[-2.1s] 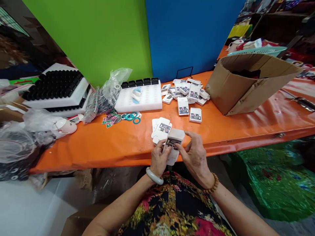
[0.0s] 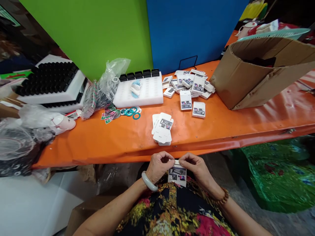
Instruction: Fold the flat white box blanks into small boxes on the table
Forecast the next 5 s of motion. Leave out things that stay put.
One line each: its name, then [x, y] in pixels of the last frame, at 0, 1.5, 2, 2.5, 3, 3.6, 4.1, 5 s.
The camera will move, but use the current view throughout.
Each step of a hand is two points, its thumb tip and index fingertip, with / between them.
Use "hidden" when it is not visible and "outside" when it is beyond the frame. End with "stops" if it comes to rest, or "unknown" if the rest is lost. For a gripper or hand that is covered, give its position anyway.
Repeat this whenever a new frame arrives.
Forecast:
white printed card box: [164, 128] [163, 128] [163, 128] [172, 145] [168, 153] [165, 178] [173, 200] [172, 176]
left hand: [175, 160]/[174, 162] [160, 138]/[156, 124] [157, 127]/[161, 124] [171, 144]/[167, 133] [167, 146]/[168, 146] [163, 169]/[159, 153] [171, 186]/[169, 185] [169, 164]/[168, 164]
right hand: [179, 161]/[181, 164] [163, 124]/[164, 118] [167, 123]/[170, 124] [172, 138]/[177, 143] [174, 144]/[177, 135] [172, 173]/[178, 152] [179, 189]/[176, 186] [175, 165]/[174, 164]

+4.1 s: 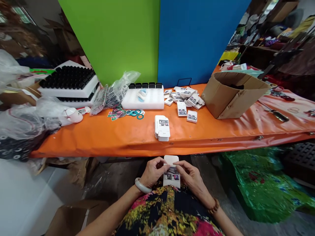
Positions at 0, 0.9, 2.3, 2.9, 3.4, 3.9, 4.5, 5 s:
white printed card box: [172, 172] [171, 160] hidden hidden hidden hidden hidden hidden
white printed card box: [163, 127] [163, 127] [164, 126] [165, 123] [175, 136] [171, 138] [174, 147] [175, 148]
left hand: [169, 165]/[168, 167] [168, 150]/[168, 151] [163, 135]/[161, 127] [160, 128]/[162, 122] [173, 141]/[170, 131] [169, 139]/[171, 141] [171, 151]/[169, 142] [172, 150]/[171, 147]
right hand: [176, 167]/[174, 167] [173, 151]/[172, 151] [161, 123]/[162, 122] [167, 120]/[170, 119] [173, 133]/[175, 134] [175, 140]/[179, 135] [177, 151]/[178, 143] [178, 149]/[180, 148]

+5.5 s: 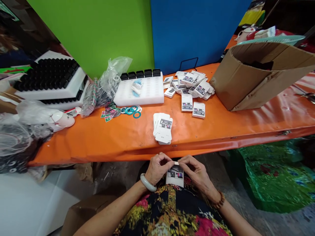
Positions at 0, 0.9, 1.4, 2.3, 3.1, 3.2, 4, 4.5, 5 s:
white printed card box: [175, 174] [171, 174] [183, 74] stops
white printed card box: [164, 128] [164, 128] [164, 128] [164, 133] [171, 148] [166, 146] [173, 167] [175, 170] [175, 174]
left hand: [173, 163]/[172, 164] [173, 165]/[171, 167] [162, 137]/[160, 128] [157, 133]/[160, 125] [167, 144]/[170, 146] [165, 141]/[166, 144] [172, 164]/[171, 158] [175, 162]/[172, 154] [173, 163]/[172, 162]
right hand: [180, 164]/[180, 169] [174, 169]/[176, 170] [178, 102]/[181, 97] [167, 128]/[170, 126] [176, 143]/[182, 132] [171, 149]/[176, 141] [176, 165]/[176, 158] [177, 162]/[179, 155] [178, 165]/[178, 166]

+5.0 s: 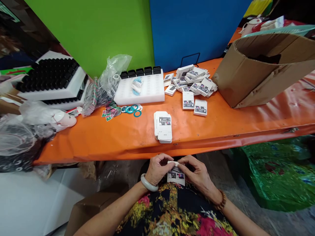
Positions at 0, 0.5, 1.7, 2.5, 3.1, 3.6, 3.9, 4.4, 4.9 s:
white printed card box: [164, 126] [164, 126] [162, 127] [173, 150] [169, 149] [174, 159] [177, 166] [176, 169] [176, 172]
left hand: [175, 162]/[173, 161] [176, 166]/[173, 166] [163, 137]/[159, 124] [174, 146]/[170, 134] [168, 143]/[168, 142] [170, 151]/[168, 143] [175, 163]/[174, 157] [174, 160]/[172, 151] [173, 163]/[173, 162]
right hand: [179, 164]/[179, 165] [178, 165]/[177, 168] [162, 121]/[162, 116] [171, 140]/[178, 138] [173, 151]/[174, 147] [179, 158]/[183, 145] [181, 166]/[181, 159] [178, 160]/[178, 154] [179, 164]/[178, 164]

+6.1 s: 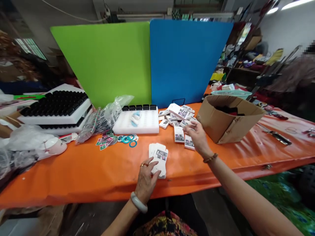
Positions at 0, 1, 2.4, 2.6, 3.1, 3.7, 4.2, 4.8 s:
white printed card box: [160, 159] [159, 162] [163, 175] [163, 175] [169, 200] [171, 211] [171, 220] [170, 223]
left hand: [157, 169]/[158, 162] [156, 173]/[156, 159] [162, 168]/[163, 167] [162, 168]/[163, 168] [167, 195]/[167, 181] [169, 197]/[167, 195] [168, 204]/[168, 207] [171, 209]/[167, 211]
right hand: [184, 127]/[188, 124] [160, 154]/[160, 150] [169, 176]/[172, 166] [168, 181]/[170, 179] [173, 196]/[175, 182] [174, 201]/[176, 194] [175, 208]/[171, 212] [173, 207]/[174, 214]

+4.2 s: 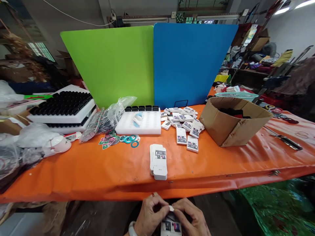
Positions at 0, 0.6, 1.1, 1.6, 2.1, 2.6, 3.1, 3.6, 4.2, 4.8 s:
white printed card box: [171, 223] [171, 226] [182, 138] [184, 108] stops
white printed card box: [160, 161] [160, 161] [160, 161] [160, 162] [159, 161] [168, 174] [171, 187] [172, 186] [173, 220] [171, 222]
left hand: [169, 206]/[169, 210] [171, 211]/[167, 214] [161, 173]/[163, 166] [161, 174]/[160, 161] [159, 169]/[157, 157] [162, 167]/[165, 159] [172, 175]/[176, 171] [168, 177]/[166, 168] [172, 207]/[171, 210] [171, 200]/[167, 201]
right hand: [176, 211]/[172, 215] [174, 210]/[174, 217] [189, 141]/[192, 140] [158, 152]/[159, 153] [160, 152]/[159, 150] [167, 164]/[173, 164] [170, 171]/[171, 174] [176, 187]/[176, 189] [178, 217]/[176, 211] [173, 203]/[177, 207]

